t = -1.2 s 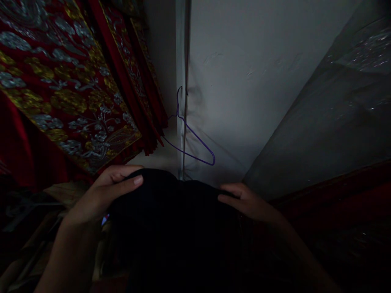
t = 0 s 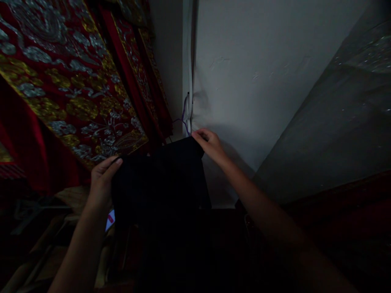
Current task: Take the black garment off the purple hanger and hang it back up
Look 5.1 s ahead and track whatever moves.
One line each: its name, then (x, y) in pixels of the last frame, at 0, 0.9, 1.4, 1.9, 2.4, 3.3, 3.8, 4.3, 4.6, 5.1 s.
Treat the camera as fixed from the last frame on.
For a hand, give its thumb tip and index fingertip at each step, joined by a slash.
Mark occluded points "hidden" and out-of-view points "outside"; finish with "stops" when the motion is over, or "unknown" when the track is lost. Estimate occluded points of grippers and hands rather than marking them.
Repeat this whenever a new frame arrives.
black garment: (165, 203) (198, 206) (188, 205) (184, 204) (193, 198) (173, 224) (199, 193) (189, 199) (184, 200) (181, 197)
purple wire hanger: (185, 129) (191, 134) (190, 135) (193, 135) (196, 128) (156, 199) (210, 126) (192, 137) (194, 140) (197, 135)
left hand: (125, 160)/(123, 159) (151, 160)/(156, 152) (140, 169)/(141, 156) (140, 175)/(138, 172) (164, 132)/(165, 138) (167, 161)/(157, 178) (152, 177)/(161, 180) (169, 189)/(162, 184) (172, 196)/(169, 195) (178, 204)/(175, 200)
right hand: (190, 135)/(192, 138) (227, 146)/(221, 149) (227, 138)/(225, 135) (237, 129)/(241, 132) (243, 114)/(247, 118) (201, 157)/(197, 153) (261, 131)/(259, 136) (238, 148)/(236, 153) (250, 170)/(243, 173) (192, 188)/(193, 199)

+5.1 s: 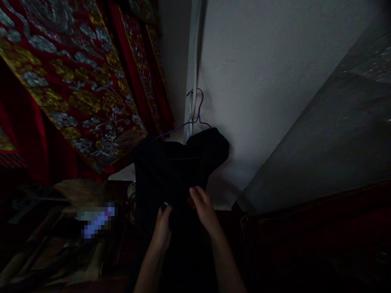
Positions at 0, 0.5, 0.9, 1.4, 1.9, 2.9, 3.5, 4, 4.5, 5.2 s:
black garment: (178, 195) (177, 196) (176, 193) (181, 195) (194, 193) (188, 197) (186, 235) (191, 227) (184, 213) (182, 208)
purple wire hanger: (194, 135) (194, 135) (194, 135) (194, 135) (194, 135) (194, 135) (194, 135) (194, 135) (194, 135) (213, 132)
left hand: (175, 202)/(173, 198) (174, 201)/(173, 197) (197, 213)/(187, 199) (194, 187)/(197, 189) (186, 166)/(187, 158) (154, 181)/(160, 184) (189, 187)/(191, 188) (192, 203)/(195, 206) (182, 192)/(185, 189) (161, 184)/(159, 181)
right hand: (190, 187)/(191, 197) (186, 192)/(187, 199) (196, 195)/(195, 202) (205, 148)/(204, 154) (198, 144)/(196, 153) (191, 192)/(190, 205) (186, 200)/(182, 189) (214, 181)/(213, 185) (205, 136)/(204, 145) (221, 144)/(231, 155)

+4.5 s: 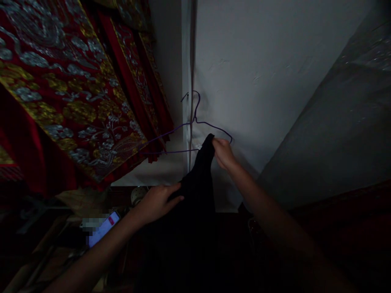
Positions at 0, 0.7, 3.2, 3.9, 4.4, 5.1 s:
black garment: (186, 220) (184, 213) (198, 201) (200, 218) (177, 238) (190, 192)
purple wire hanger: (192, 137) (209, 135) (195, 130) (174, 150) (156, 190) (190, 129)
left hand: (182, 198)/(186, 194) (162, 190)/(160, 186) (152, 148)/(152, 148) (162, 146)/(174, 143) (156, 195)/(159, 203) (179, 177)/(188, 162)
right hand: (203, 139)/(203, 147) (220, 146)/(232, 157) unknown

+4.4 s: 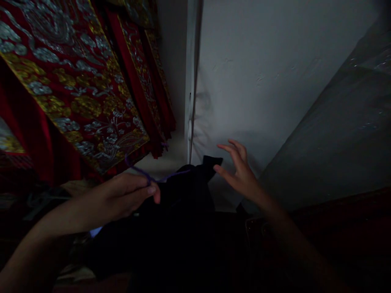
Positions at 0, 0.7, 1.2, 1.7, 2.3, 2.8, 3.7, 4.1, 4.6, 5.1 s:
black garment: (174, 228) (189, 188) (193, 194) (191, 196) (192, 193) (193, 197) (192, 198) (199, 191) (201, 195) (178, 223)
purple wire hanger: (156, 184) (191, 126) (190, 133) (190, 133) (190, 133) (190, 133) (190, 133) (190, 133) (204, 138) (190, 135)
left hand: (155, 188)/(158, 196) (179, 173)/(188, 159) (189, 195)/(190, 196) (193, 205)/(201, 204) (194, 176)/(180, 172) (192, 144)/(182, 142) (195, 149)/(185, 139) (192, 180)/(194, 163) (173, 141)/(174, 131) (149, 177)/(148, 174)
right hand: (216, 167)/(214, 158) (255, 134)/(251, 132) (255, 171)/(260, 169) (197, 206)/(198, 209) (196, 203)/(201, 211) (204, 183)/(203, 172) (197, 148)/(197, 150) (261, 134)/(264, 137) (271, 185)/(270, 184) (188, 185)/(187, 188)

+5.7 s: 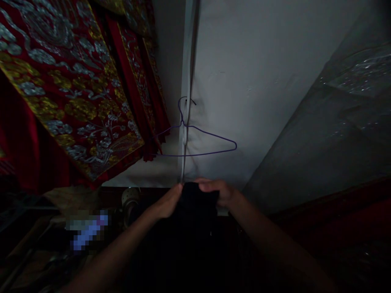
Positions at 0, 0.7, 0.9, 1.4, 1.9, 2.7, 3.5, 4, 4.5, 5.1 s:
black garment: (192, 232) (173, 215) (172, 214) (175, 219) (169, 224) (163, 219) (187, 194) (192, 195) (190, 197) (177, 237)
purple wire hanger: (186, 140) (186, 140) (186, 140) (189, 144) (189, 148) (190, 148) (180, 135) (182, 136) (184, 137) (140, 163)
right hand: (198, 186)/(194, 193) (207, 146)/(202, 142) (197, 152)/(194, 154) (204, 159)/(203, 164) (200, 165)/(200, 170) (197, 167)/(197, 170) (229, 146)/(227, 152) unknown

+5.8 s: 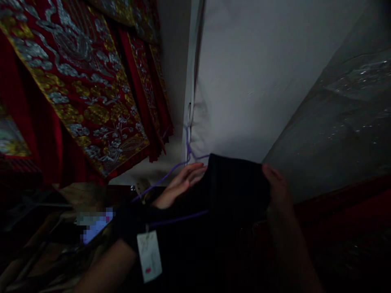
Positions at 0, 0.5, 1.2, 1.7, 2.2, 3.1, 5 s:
black garment: (208, 224) (213, 194) (202, 203) (202, 207) (205, 195) (205, 195) (194, 198)
purple wire hanger: (186, 183) (189, 142) (190, 148) (190, 146) (193, 146) stops
right hand: (261, 165)/(256, 168) (254, 137)/(246, 141) (245, 158)/(239, 159) (240, 159)/(234, 158) (244, 159)/(238, 160) (243, 159)/(236, 159) (246, 153)/(241, 156)

